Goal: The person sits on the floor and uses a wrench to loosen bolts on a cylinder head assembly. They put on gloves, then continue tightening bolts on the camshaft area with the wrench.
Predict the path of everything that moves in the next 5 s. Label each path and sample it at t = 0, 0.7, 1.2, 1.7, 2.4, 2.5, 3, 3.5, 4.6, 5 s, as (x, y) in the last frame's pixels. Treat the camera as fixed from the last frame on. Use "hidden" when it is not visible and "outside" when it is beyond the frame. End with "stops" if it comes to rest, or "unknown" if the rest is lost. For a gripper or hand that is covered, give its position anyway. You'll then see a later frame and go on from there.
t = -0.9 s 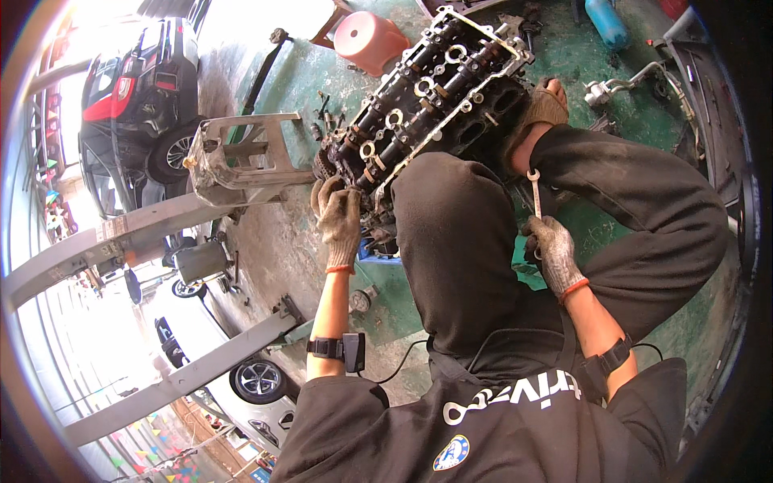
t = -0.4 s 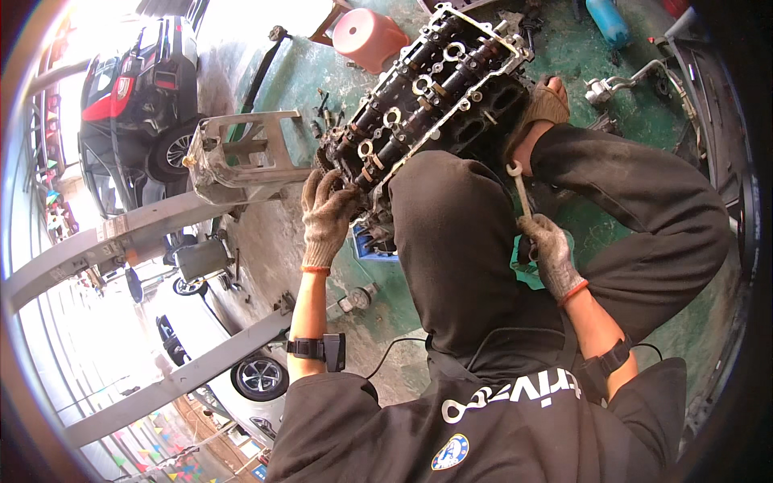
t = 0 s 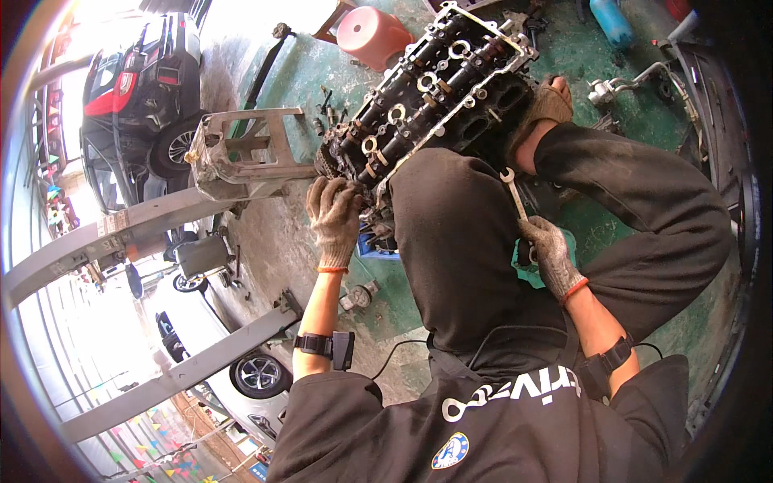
silver combination wrench: (518, 202) (523, 203) (524, 204) (525, 204) (527, 206) (527, 206) (528, 206) (528, 209) (522, 216) (521, 217)

